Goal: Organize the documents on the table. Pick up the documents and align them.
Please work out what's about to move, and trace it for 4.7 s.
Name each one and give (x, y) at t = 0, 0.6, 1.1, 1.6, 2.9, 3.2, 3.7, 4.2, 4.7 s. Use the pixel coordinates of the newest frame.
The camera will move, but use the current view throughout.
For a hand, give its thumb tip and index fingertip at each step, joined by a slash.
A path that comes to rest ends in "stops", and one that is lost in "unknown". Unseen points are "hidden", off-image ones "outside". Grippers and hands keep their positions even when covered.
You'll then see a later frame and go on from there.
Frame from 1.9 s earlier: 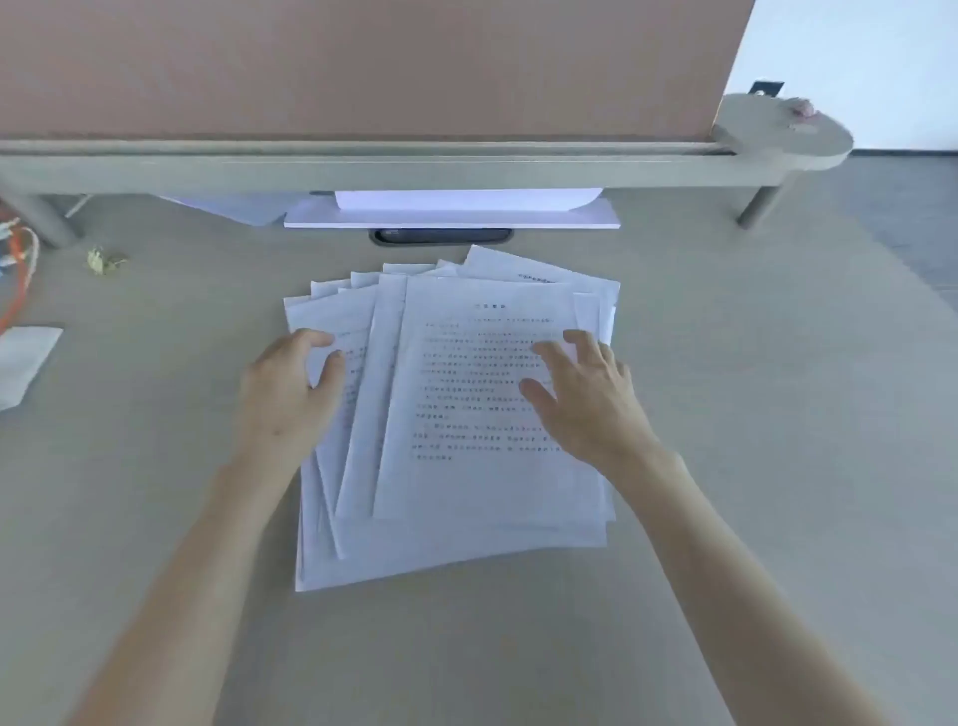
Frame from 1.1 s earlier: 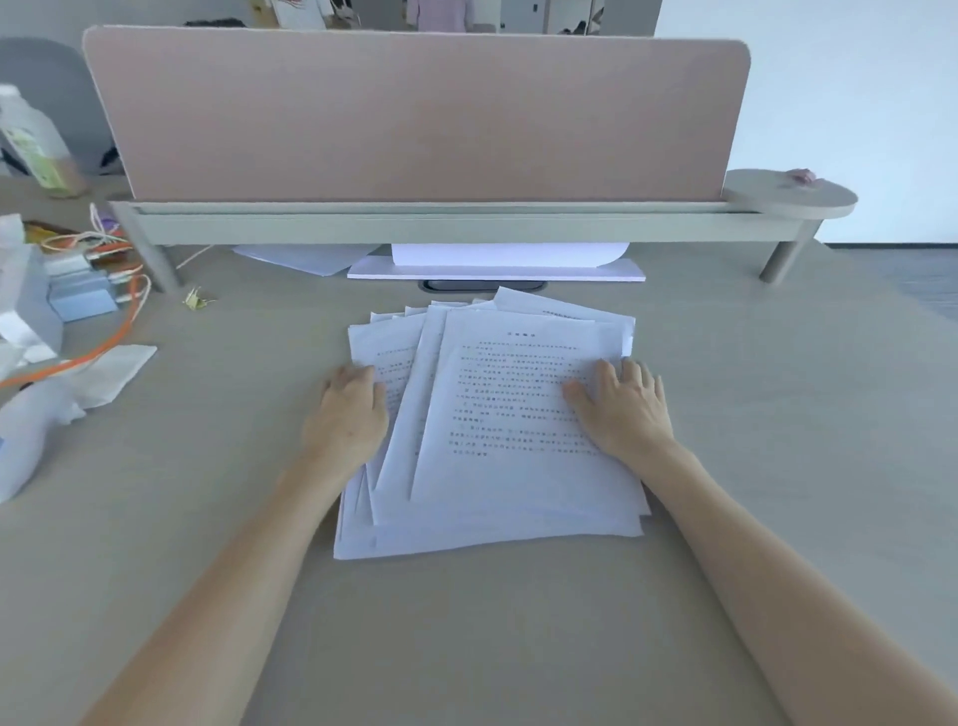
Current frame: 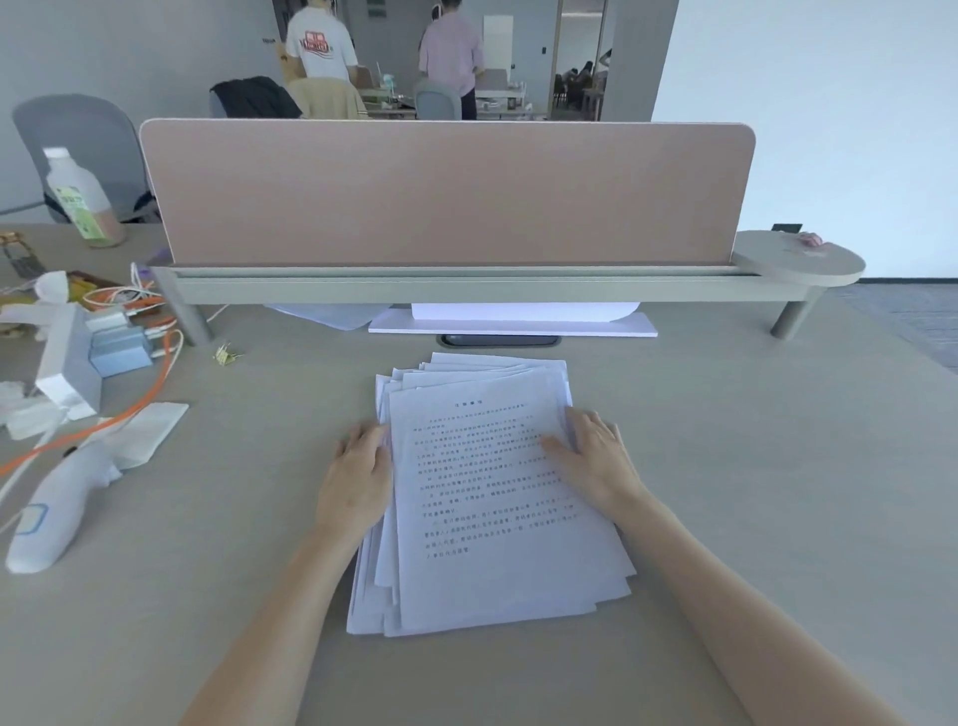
stack of printed white documents: (482, 494) (476, 497) (474, 491) (478, 309) (470, 354) (473, 368) (476, 369) (489, 346) (492, 322)
left hand: (377, 448)/(390, 439) (397, 427)/(371, 402) (420, 447)/(419, 426) (402, 329)/(398, 314) (407, 317)/(403, 296) (414, 351)/(418, 328) (438, 376)/(430, 350) (440, 403)/(437, 368) (442, 358)/(436, 325)
right hand: (550, 438)/(566, 446) (536, 441)/(569, 410) (530, 441)/(545, 435) (571, 335)/(576, 312) (577, 238)/(613, 200) (578, 259)/(585, 191) (558, 261)/(587, 166) (552, 350)/(572, 301) (568, 312)/(594, 267)

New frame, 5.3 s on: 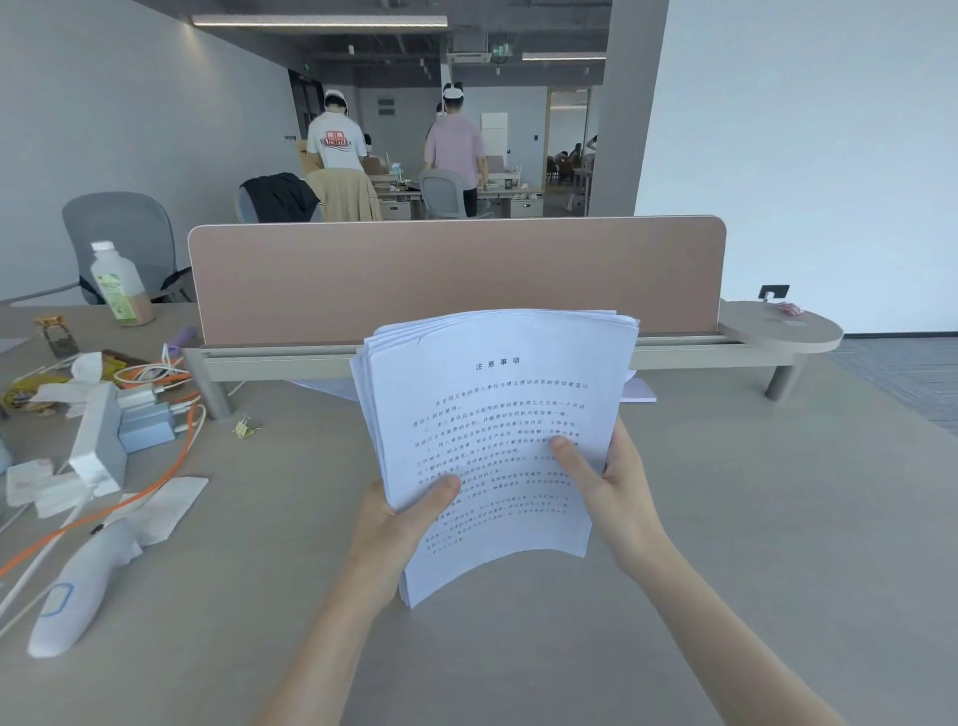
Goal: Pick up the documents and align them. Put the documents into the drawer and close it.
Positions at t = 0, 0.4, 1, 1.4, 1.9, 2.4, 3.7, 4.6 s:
stack of printed white documents: (494, 442) (504, 439) (498, 430) (494, 419) (534, 475) (791, 667) outside outside
left hand: (466, 476)/(460, 452) (473, 500)/(469, 478) (468, 492)/(456, 480) (453, 486)/(454, 473) (495, 495)/(496, 492) (760, 693)/(761, 690) outside outside
right hand: (559, 436)/(563, 405) (568, 443)/(580, 413) (556, 454)/(564, 431) (545, 461)/(550, 436) (627, 482)/(615, 486) outside unknown

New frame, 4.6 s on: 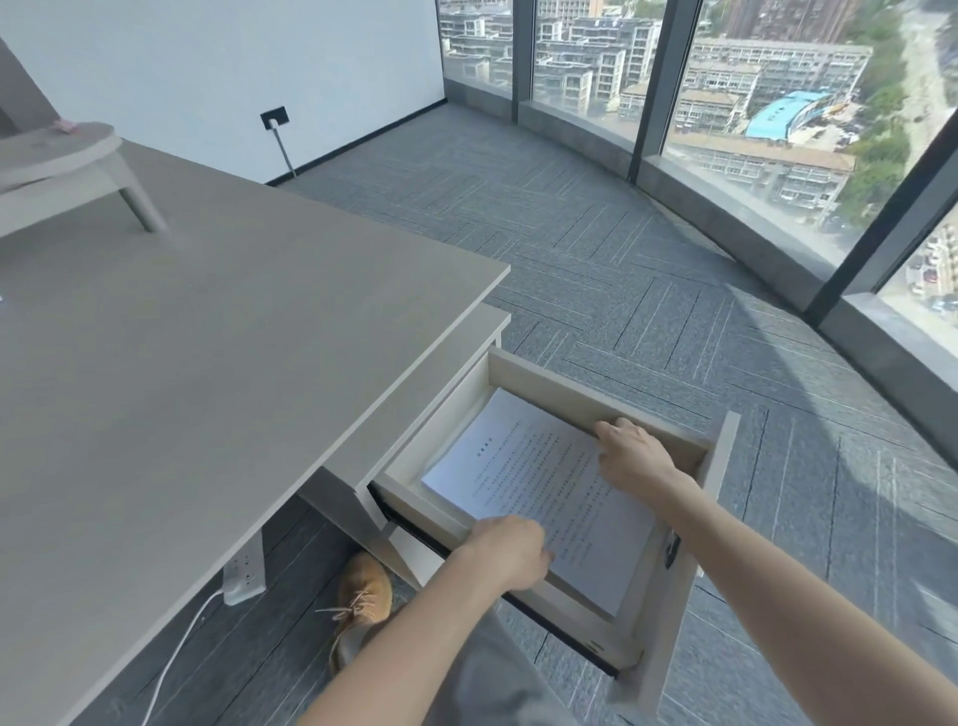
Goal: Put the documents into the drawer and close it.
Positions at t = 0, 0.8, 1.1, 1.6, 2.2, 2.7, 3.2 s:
beige cabinet drawer: (681, 561) (683, 561) (654, 547) (534, 485) (446, 436) (438, 416) (433, 416)
left hand: (548, 541)/(523, 554) (391, 425)/(397, 345) (399, 410)/(407, 333) (392, 405)/(409, 330) (390, 403)/(409, 329) (395, 407)/(408, 328) (395, 397)/(398, 335)
right hand: (614, 455)/(603, 444) (707, 558)/(717, 481) (658, 557)/(696, 463) (538, 488)/(577, 410) (435, 449)/(479, 381) (419, 436)/(466, 374) (427, 425)/(452, 405)

